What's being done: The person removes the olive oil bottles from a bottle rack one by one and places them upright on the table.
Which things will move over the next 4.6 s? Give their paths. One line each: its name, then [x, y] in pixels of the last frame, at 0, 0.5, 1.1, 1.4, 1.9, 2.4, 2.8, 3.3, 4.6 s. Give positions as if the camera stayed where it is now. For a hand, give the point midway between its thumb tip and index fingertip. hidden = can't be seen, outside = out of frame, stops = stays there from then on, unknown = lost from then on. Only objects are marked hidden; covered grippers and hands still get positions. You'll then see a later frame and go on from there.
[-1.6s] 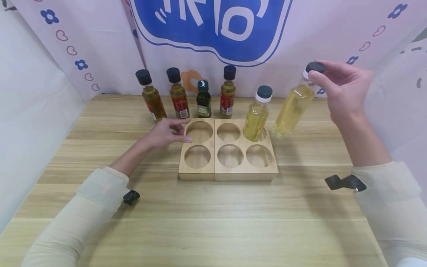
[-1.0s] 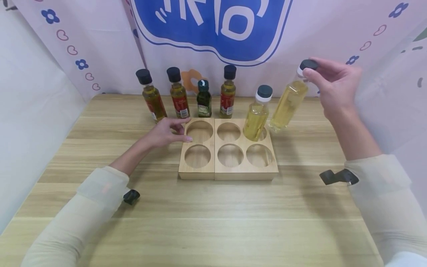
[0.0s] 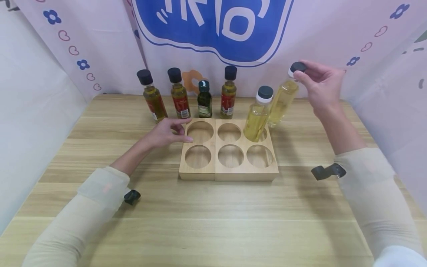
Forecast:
clear bottle of yellow oil: [283, 98] [279, 97] [272, 92] [268, 87] [258, 91] [254, 94] stops
right hand: [289, 67] [283, 69] [272, 69] [267, 69] [260, 71] [255, 71] [255, 69] [254, 68] [268, 76]

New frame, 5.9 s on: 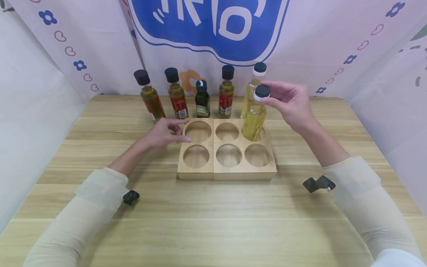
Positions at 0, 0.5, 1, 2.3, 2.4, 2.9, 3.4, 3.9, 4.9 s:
clear bottle of yellow oil: [255, 116] [256, 114] [260, 111] [273, 99] [275, 98] [277, 96] [280, 96] [283, 94] [283, 92]
right hand: [255, 93] [257, 91] [264, 82] [284, 64] [285, 63] [290, 62] [292, 61] [295, 59] [291, 58]

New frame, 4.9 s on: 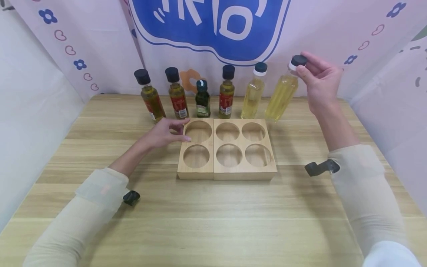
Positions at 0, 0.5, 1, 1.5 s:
right hand: [292, 58] [289, 62] [289, 64] [288, 68]

